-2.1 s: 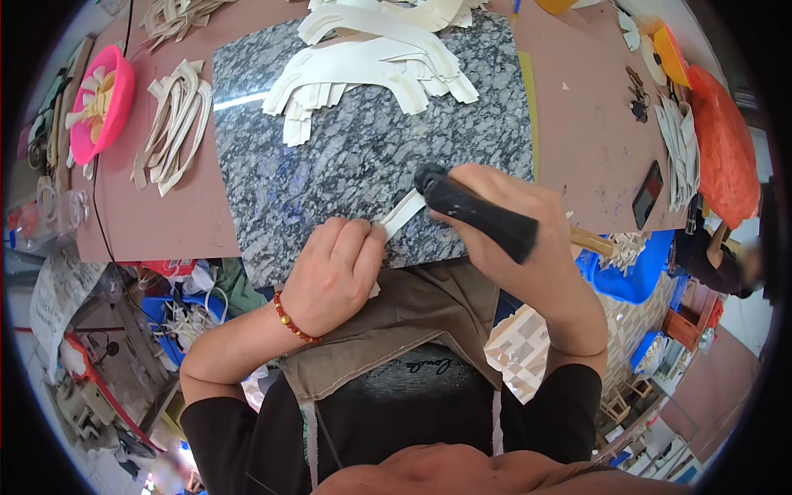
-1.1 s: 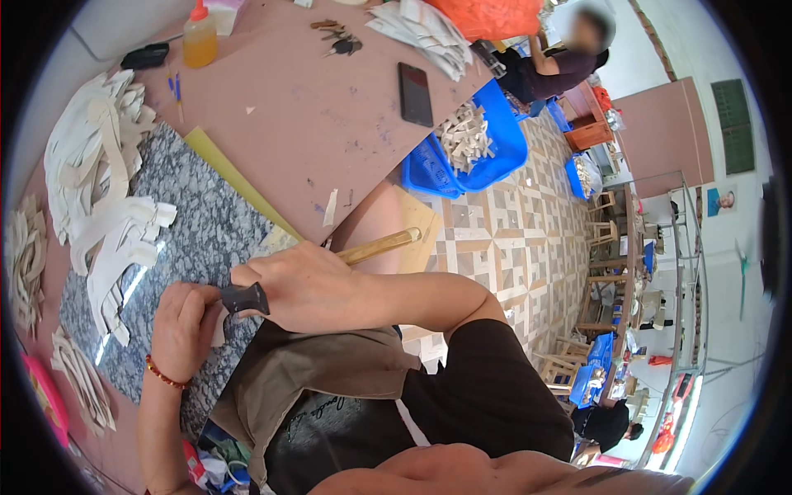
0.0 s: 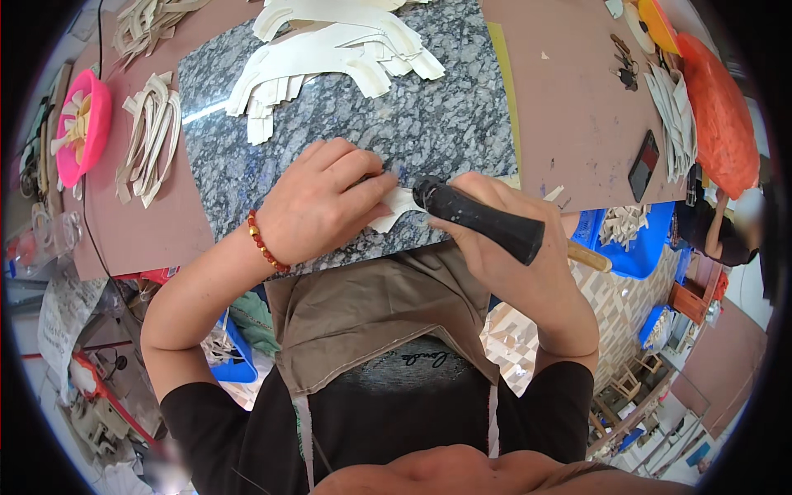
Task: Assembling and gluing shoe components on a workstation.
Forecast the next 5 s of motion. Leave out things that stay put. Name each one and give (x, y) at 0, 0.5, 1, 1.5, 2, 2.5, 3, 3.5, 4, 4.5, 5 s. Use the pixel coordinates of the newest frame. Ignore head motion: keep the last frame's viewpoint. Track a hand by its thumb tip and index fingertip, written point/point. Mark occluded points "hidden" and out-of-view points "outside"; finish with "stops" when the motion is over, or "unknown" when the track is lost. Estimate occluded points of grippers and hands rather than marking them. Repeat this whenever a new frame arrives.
black hammer with wooden handle: (483, 219) (483, 213) (491, 209) (470, 227) (492, 226) (472, 253) (450, 251) (467, 246) (435, 249) (478, 170) (517, 186)
curved white shoe strip: (403, 202) (412, 201) (413, 205) (402, 213) (402, 210) (382, 256) (382, 256) (382, 256) (382, 256) (407, 193) (376, 164)
left hand: (377, 210)/(394, 186) (371, 223)/(396, 196) (381, 227)/(399, 201) (381, 231)/(395, 205) (378, 244)/(388, 219) (420, 415)/(431, 404) outside outside (411, 385)/(414, 383) (416, 275)/(411, 211) (370, 204)/(371, 151)
right hand: (443, 220)/(457, 204) (443, 212)/(456, 195) (445, 210)/(459, 192) (444, 216)/(444, 201) (442, 223)/(443, 207) (424, 244)/(429, 231) (413, 252)/(430, 238) (417, 250)/(444, 239) (406, 248)/(426, 228) (440, 191)/(457, 173) (474, 196)/(493, 182)

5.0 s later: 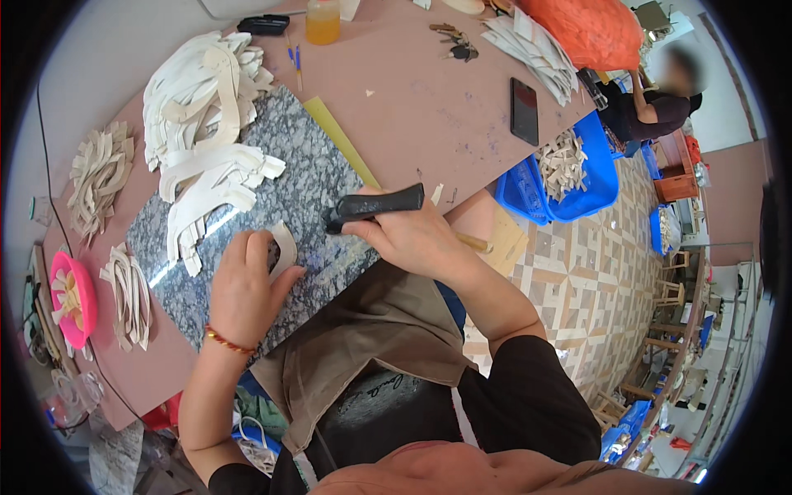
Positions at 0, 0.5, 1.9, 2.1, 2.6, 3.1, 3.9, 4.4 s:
black hammer with wooden handle: (377, 205) (387, 214) (378, 217) (383, 217) (396, 222) (367, 217) (333, 248) (355, 237)
curved white shoe strip: (283, 246) (231, 276) hidden hidden hidden hidden hidden hidden
curved white shoe strip: hidden hidden (248, 304) (247, 302) (285, 289) (284, 300) (241, 291) (225, 291)
left hand: (291, 275)/(271, 239) (240, 288)/(235, 251) (284, 280)/(284, 267) (287, 284)/(292, 267) (318, 273)/(309, 257) (324, 283)/(319, 261) (294, 290)/(295, 284) (279, 293)/(282, 279)
right hand: (347, 231)/(361, 213) (353, 231)/(363, 218) (347, 231)/(357, 221) (349, 233)/(360, 222) (362, 246)/(365, 221) (337, 246)/(345, 228) (317, 264)/(317, 242) (314, 262)/(319, 245)

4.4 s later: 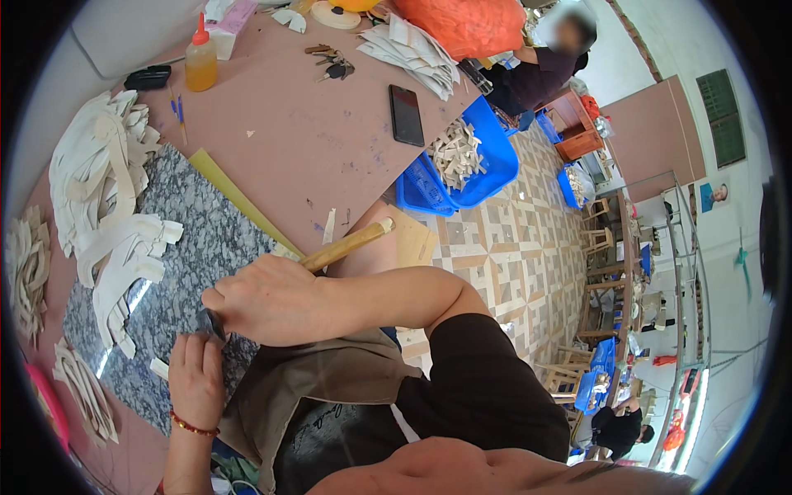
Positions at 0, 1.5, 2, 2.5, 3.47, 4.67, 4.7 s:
black hammer with wooden handle: (260, 291) (251, 290) (247, 300) (244, 295) (266, 252) (258, 327) (260, 324)
curved white shoe strip: (167, 369) (226, 319) (219, 311) (225, 307) (237, 293) (224, 310) (224, 309)
left hand: (213, 357)/(211, 344) (227, 345)/(215, 322) (224, 351)/(210, 326) (222, 350)/(216, 330) (247, 346)/(238, 314) (230, 380)/(225, 365) (231, 380)/(227, 364)
right hand: (231, 324)/(231, 308) (236, 313)/(241, 289) (236, 323)/(241, 298) (236, 321)/(239, 297) (243, 282)/(243, 261) (256, 352)/(239, 342) (254, 351)/(240, 341)

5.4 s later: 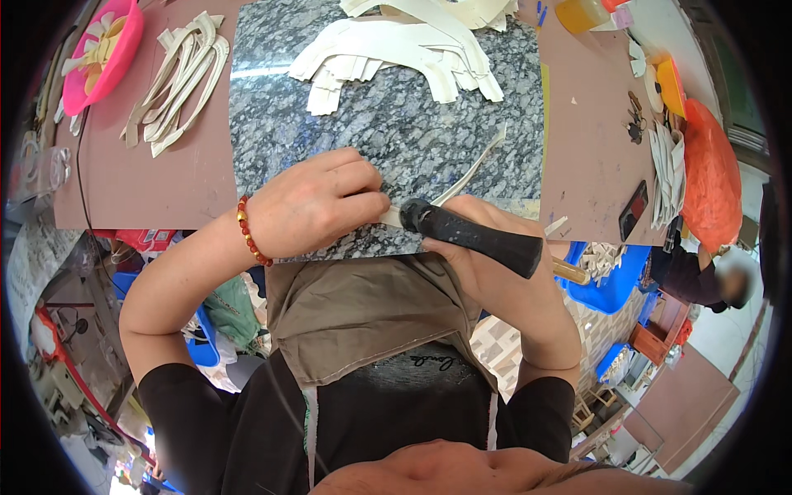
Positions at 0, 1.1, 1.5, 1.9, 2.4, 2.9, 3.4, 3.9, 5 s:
black hammer with wooden handle: (474, 236) (574, 191) (561, 187) (559, 187) (552, 184) (553, 190) (568, 202) (508, 256) (522, 242)
curved white shoe strip: (454, 189) (474, 179) (286, 72) (172, 31) (172, 31) (172, 31) (172, 31) (172, 31) hidden
curved white shoe strip: hidden hidden hidden hidden hidden (464, 80) (440, 200) (400, 197) (391, 217)
stack of flat white shoe pieces: (389, 49) (389, 49) (389, 49) (407, 48) (403, 66) (437, 89) (409, 66) stops
left hand: (360, 222)/(382, 203) (458, 197)/(494, 153) (239, 102)/(263, 26) (423, 34)/(442, 26) (442, 59)/(438, 48) (471, 86)/(446, 74) (425, 192)/(461, 180) (441, 201)/(458, 196) (416, 210)/(429, 202)
right hand: (430, 237)/(451, 227) (543, 182)/(547, 176) (532, 179)/(536, 177) (532, 178)/(537, 176) (528, 178)/(529, 176) (527, 179)/(530, 177) (539, 197)/(544, 190) (477, 251)/(493, 237) (486, 238)/(501, 226)

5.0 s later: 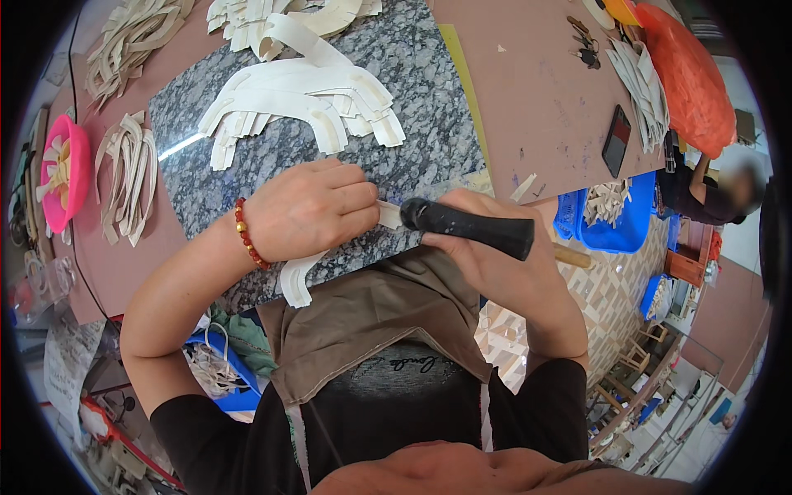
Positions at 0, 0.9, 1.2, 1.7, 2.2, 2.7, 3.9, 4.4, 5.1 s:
black hammer with wooden handle: (470, 226) (449, 217) (448, 220) (432, 224) (422, 220) (376, 277) (415, 229) (442, 215) (420, 215)
curved white shoe strip: (332, 241) (337, 233) (362, 217) (368, 222) (349, 228) (357, 218) (350, 221) (362, 220) (350, 225)
left hand: (355, 226)/(365, 214) (342, 227)/(362, 209) (343, 236)/(348, 204) (345, 245)/(354, 219) (324, 267)/(330, 241) (316, 287)/(316, 261) (331, 237)/(339, 212) (326, 247)/(338, 221) (332, 255)/(332, 226)
right hand: (428, 234)/(441, 217) (408, 224)/(413, 206) (404, 227)/(416, 207) (396, 226)/(402, 210) (395, 225)/(391, 211) (366, 268)/(362, 248) (389, 233)/(395, 217) (385, 228)/(401, 209) (379, 229)/(389, 208)

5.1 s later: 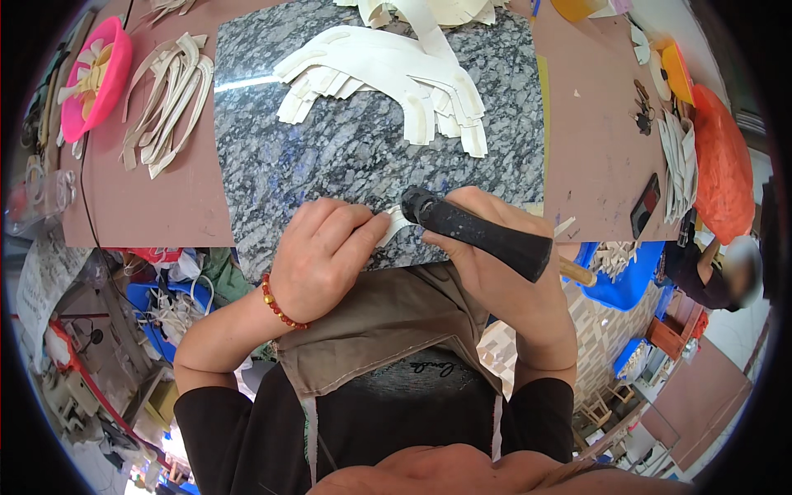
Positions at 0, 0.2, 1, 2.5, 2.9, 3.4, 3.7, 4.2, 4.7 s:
black hammer with wooden handle: (478, 231) (491, 240) (469, 235) (489, 169) (511, 175) (514, 185) (510, 183) (514, 191) (519, 196)
curved white shoe strip: (397, 220) (406, 220) (393, 227) (436, 218) (397, 184) (128, 123) (151, 110) (168, 86) (168, 86)
left hand: (368, 245)/(382, 217) (370, 248)/(387, 219) (360, 256)/(371, 234) (387, 231)/(404, 185) (334, 207)/(328, 195) (98, 172)/(101, 123) (117, 177)/(117, 134) (224, 163)/(226, 161) (387, 203)/(398, 192)
right hand: (433, 233)/(449, 216) (434, 232)/(450, 212) (429, 236)/(444, 219) (453, 176)/(470, 162) (480, 183)/(495, 170) (481, 191)/(489, 183) (476, 190)/(484, 179) (482, 197)/(487, 186) (486, 203)/(488, 191)

